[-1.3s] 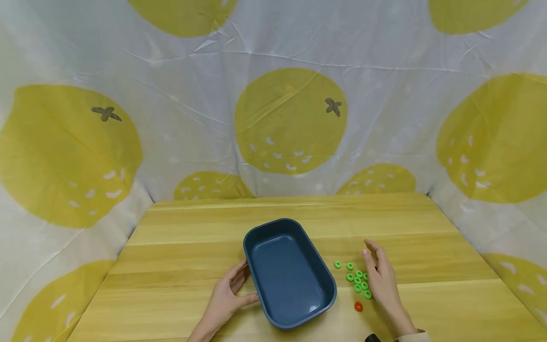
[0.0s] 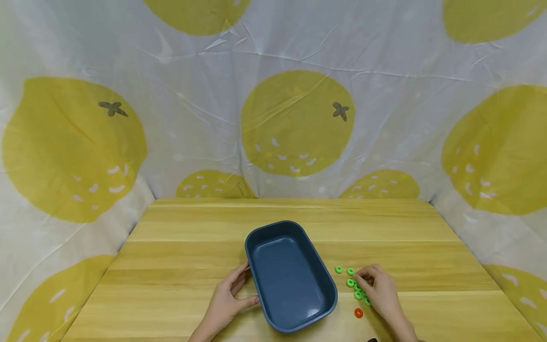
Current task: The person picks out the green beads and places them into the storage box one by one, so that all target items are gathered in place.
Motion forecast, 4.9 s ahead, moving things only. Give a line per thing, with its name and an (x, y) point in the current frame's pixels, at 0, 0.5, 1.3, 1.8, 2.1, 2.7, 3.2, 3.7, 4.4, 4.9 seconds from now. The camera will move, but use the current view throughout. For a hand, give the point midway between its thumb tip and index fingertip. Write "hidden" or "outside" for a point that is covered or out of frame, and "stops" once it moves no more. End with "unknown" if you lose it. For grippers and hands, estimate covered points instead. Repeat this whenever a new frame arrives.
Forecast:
green ring bead: hidden (356, 278) (357, 265) (307, 241) (275, 243) (263, 262) (264, 264) stops
right hand: (350, 278) (351, 275) (353, 260) (301, 238) (267, 241) (254, 262) (255, 263) (272, 224) (372, 251) (368, 258)

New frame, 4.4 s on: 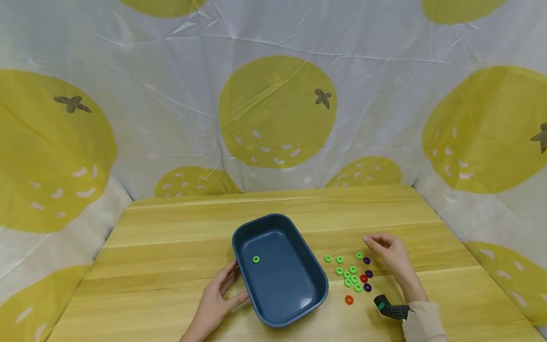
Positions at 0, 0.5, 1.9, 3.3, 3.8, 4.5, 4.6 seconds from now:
green ring bead: (359, 256) (359, 256) (360, 248) (260, 249) (263, 255) stops
right hand: (359, 239) (356, 246) (355, 249) (253, 253) (256, 260) (254, 236) (265, 221)

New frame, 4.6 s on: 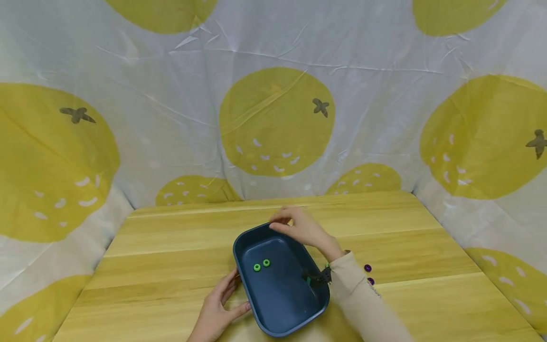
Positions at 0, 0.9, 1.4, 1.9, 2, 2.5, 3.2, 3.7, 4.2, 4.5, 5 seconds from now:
green ring bead: (340, 267) (340, 267) (340, 267) (339, 265) (339, 265) (339, 263) (339, 260) (323, 221) (252, 237) (253, 252) (258, 257)
right hand: (265, 228) (337, 263) (336, 265) (335, 267) (334, 267) (335, 266) (335, 264) (317, 226) (247, 239) (247, 253) (253, 259)

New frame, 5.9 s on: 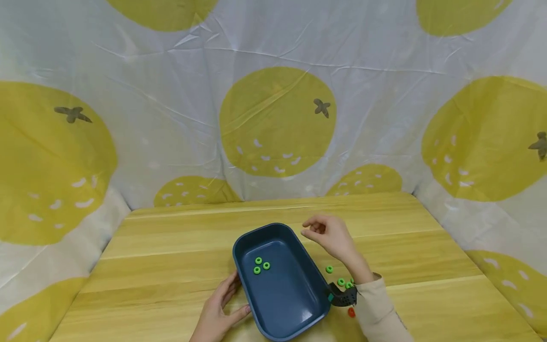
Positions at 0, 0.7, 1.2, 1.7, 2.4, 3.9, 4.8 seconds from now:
green ring bead: (329, 269) (329, 269) (330, 268) (330, 267) (330, 266) (310, 235) (260, 272)
right hand: (296, 232) (327, 265) (325, 270) (326, 270) (325, 269) (304, 240) (255, 274)

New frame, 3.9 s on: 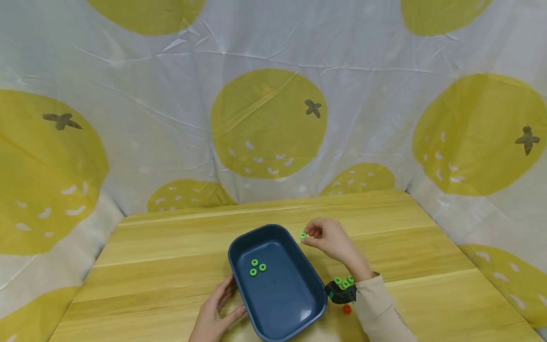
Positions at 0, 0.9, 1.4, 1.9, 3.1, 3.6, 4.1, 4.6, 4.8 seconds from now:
green ring bead: (303, 235) (255, 274) stops
right hand: (298, 240) (250, 276) (250, 277) (248, 258) (329, 278) stops

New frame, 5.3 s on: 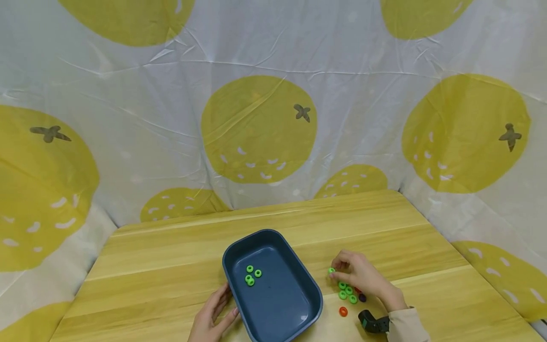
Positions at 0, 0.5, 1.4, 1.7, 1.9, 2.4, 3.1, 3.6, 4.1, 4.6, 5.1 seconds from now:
green ring bead: (332, 272) (316, 248) (267, 256) (266, 267) (266, 270) stops
right hand: (325, 275) (309, 254) (261, 261) (261, 272) (260, 274) (262, 275) (257, 267) (310, 252) (337, 270) (341, 277) (342, 275)

